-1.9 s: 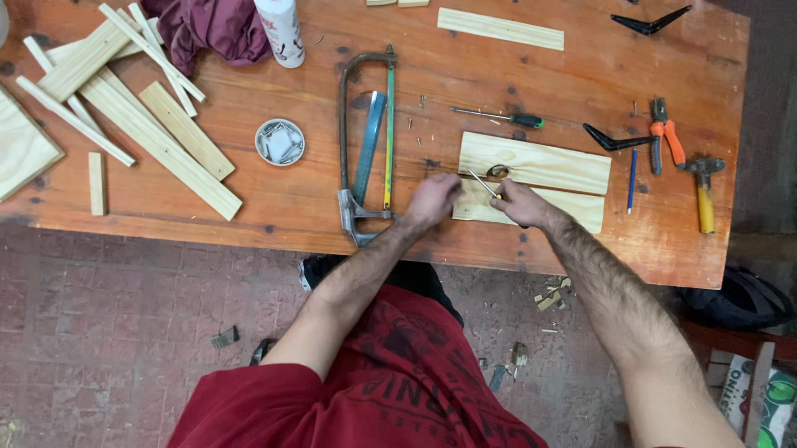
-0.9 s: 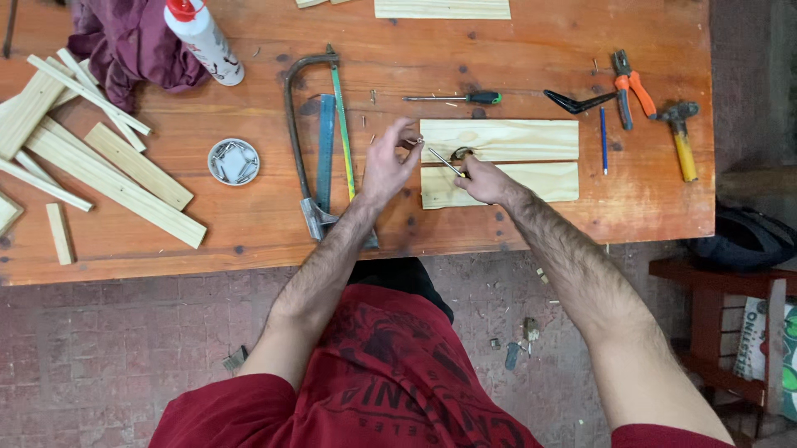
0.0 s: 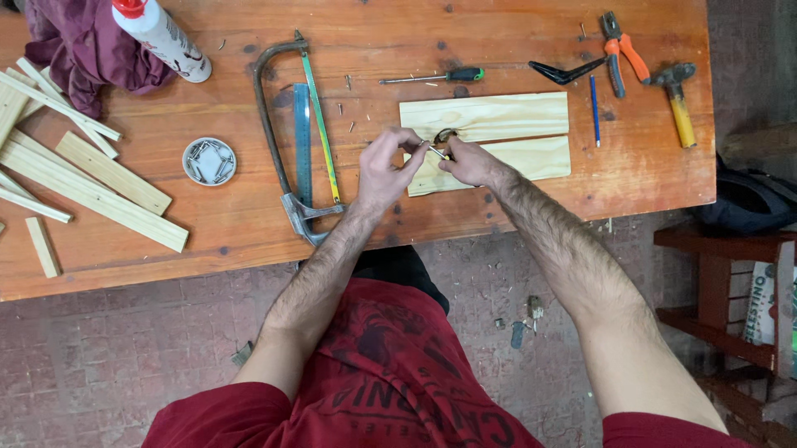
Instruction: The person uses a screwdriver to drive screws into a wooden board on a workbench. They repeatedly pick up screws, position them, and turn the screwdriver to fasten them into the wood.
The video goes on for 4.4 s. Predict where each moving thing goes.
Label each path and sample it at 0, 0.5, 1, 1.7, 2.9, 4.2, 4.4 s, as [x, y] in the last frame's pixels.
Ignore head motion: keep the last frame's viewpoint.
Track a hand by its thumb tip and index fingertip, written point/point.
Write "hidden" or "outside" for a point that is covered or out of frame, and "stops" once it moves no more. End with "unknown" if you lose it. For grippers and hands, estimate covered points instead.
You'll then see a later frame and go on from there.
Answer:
yellow and black screwdriver: [446, 157] [452, 151] [484, 159] [504, 170] [448, 138] [434, 131] [434, 129]
small silver screw: [423, 144] [423, 138] [423, 131] [450, 147] hidden hidden hidden
small silver screw: [340, 108] [340, 108] [340, 108] [340, 108] [340, 108] [365, 89] [369, 86]
left hand: [427, 143]/[421, 142] [398, 150]/[395, 140] [418, 129]/[413, 104] [443, 154]/[427, 113] [373, 133]/[371, 126] [352, 116]/[349, 113] [367, 94]/[364, 88]
right hand: [439, 164]/[447, 155] [450, 161]/[449, 152] [485, 170]/[477, 152] [502, 175]/[497, 158] [450, 148]/[452, 137] [431, 134]/[430, 125] [432, 133]/[431, 124]

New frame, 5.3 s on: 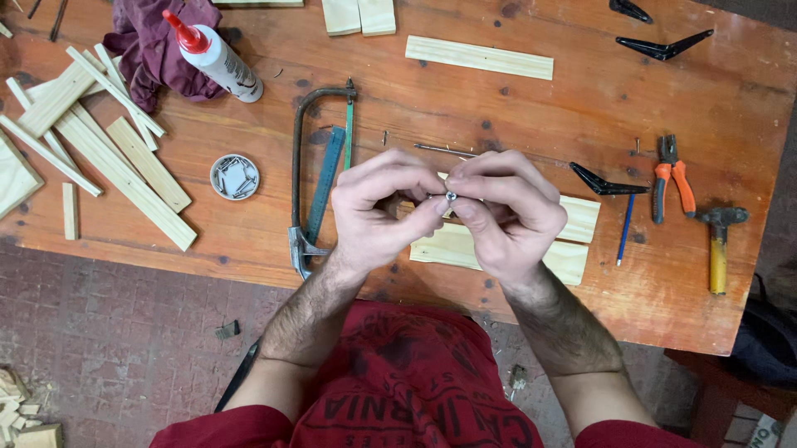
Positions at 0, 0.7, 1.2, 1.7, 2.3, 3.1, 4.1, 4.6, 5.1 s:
small silver screw: [450, 197] [451, 189] [434, 141] [404, 168] [377, 170] [237, 199] [255, 179] [278, 184] [323, 173]
left hand: [452, 198]/[442, 191] [447, 192]/[451, 185] [425, 146]/[429, 140] [405, 173]/[403, 166] [378, 170]/[371, 170] [240, 197]/[235, 204] [239, 172]/[238, 162] [244, 164]/[244, 163] [323, 176]/[321, 172]
right hand: [453, 201]/[452, 186] [452, 193]/[456, 184] [438, 143]/[440, 127] [409, 169]/[410, 165] [384, 169]/[382, 165] [246, 196]/[257, 193] [260, 179]/[259, 167] [284, 185]/[282, 175] [337, 172]/[326, 162]

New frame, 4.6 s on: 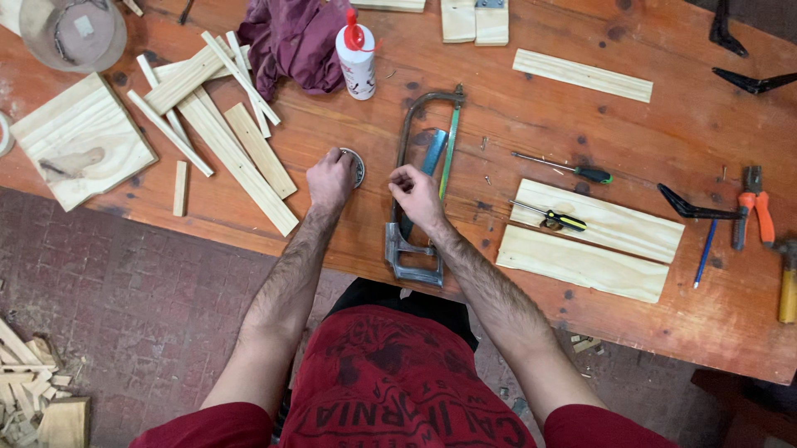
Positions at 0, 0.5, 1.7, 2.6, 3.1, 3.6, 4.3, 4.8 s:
small silver screw: [390, 183] [475, 177] [663, 278] [649, 274] [619, 258] hidden hidden hidden
left hand: [351, 161]/[351, 160] [471, 181]/[475, 177] [678, 277]/[686, 281] [650, 272]/[661, 278] [622, 260]/[631, 267] [508, 234]/[513, 232] [393, 207]/[388, 208] [337, 176]/[332, 168]
right hand: [390, 184]/[390, 175] [475, 178]/[467, 168] [645, 276]/[625, 273] [640, 276]/[609, 273] [609, 262]/[577, 261] [509, 232]/[493, 246] [397, 207]/[392, 216] [361, 183]/[361, 179]

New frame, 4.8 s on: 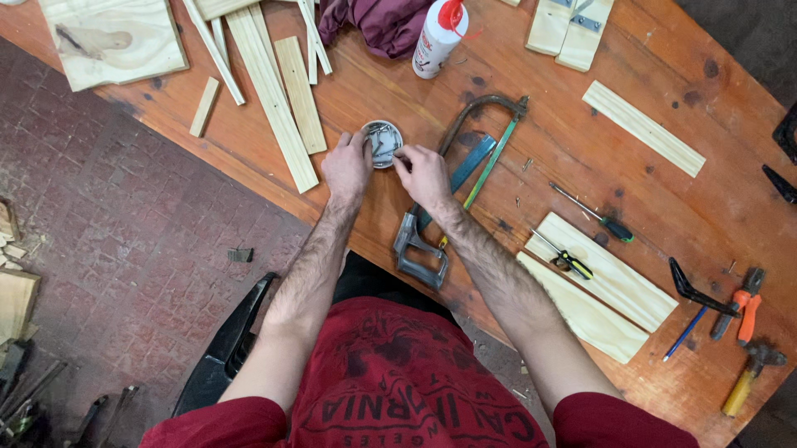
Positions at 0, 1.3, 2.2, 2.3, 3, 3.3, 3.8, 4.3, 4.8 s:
small silver screw: hidden [390, 138] [391, 136] [391, 136] [388, 136] [437, 172] [499, 218] [553, 292] [524, 274]
left hand: [369, 143]/[367, 133] [385, 136]/[390, 130] [389, 137]/[394, 142] [389, 139]/[393, 143] [384, 137]/[385, 139] [384, 155]/[382, 149] [497, 225]/[500, 216] [556, 298]/[561, 295] [521, 274]/[529, 274]
right hand: [393, 159]/[393, 155] [395, 136]/[391, 128] [393, 133]/[395, 125] [394, 133]/[396, 124] [394, 134]/[401, 131] [406, 147]/[406, 140] [500, 218]/[504, 215] [551, 289]/[550, 288] [569, 264]/[581, 258]

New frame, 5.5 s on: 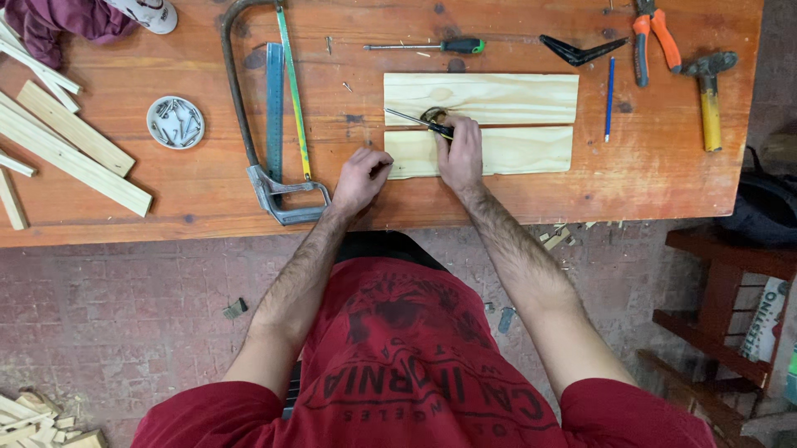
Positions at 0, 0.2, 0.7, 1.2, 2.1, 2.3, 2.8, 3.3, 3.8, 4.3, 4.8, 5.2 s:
yellow and black screwdriver: [430, 124] [430, 126] [432, 130] [446, 167] [416, 185] [402, 172] [402, 168] [402, 167] [397, 164] [389, 160] [403, 164] [396, 162]
right hand: [436, 132]/[443, 123] [435, 132]/[444, 123] [437, 136]/[444, 127] [452, 173]/[450, 161] [417, 194]/[424, 189] [411, 181]/[412, 176] [404, 172]/[405, 167] [406, 173]/[404, 178] [413, 178]/[411, 183] [409, 170]/[405, 169] [403, 170]/[406, 168] [408, 173]/[410, 180]

